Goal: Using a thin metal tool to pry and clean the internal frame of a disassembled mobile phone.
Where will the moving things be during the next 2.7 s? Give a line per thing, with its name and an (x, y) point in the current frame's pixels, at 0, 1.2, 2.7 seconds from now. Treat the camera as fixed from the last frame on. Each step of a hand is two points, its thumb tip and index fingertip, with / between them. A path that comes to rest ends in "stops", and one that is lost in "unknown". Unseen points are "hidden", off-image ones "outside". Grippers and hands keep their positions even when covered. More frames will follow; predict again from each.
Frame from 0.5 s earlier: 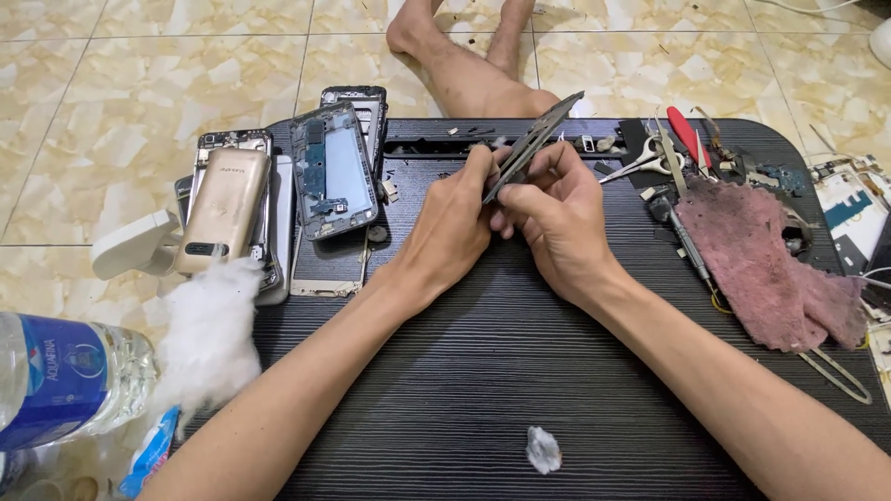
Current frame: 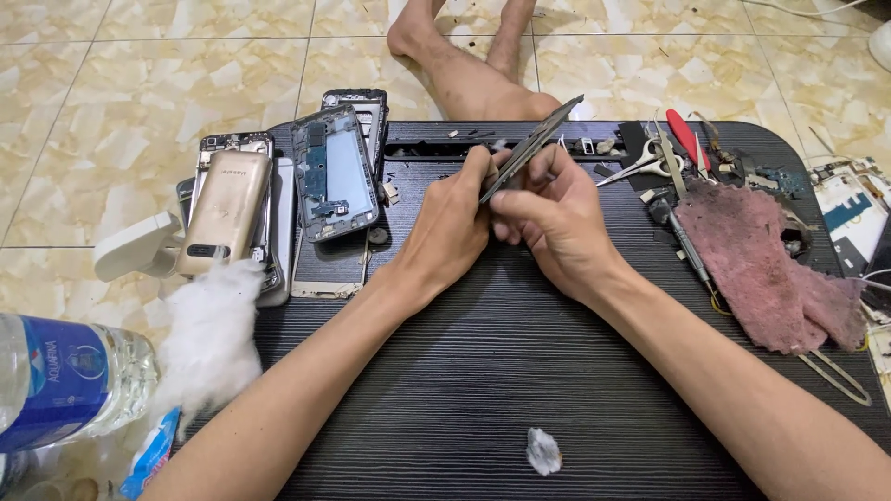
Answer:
right hand: (489, 197)/(534, 173) (489, 208)/(534, 187) (523, 178)/(547, 160)

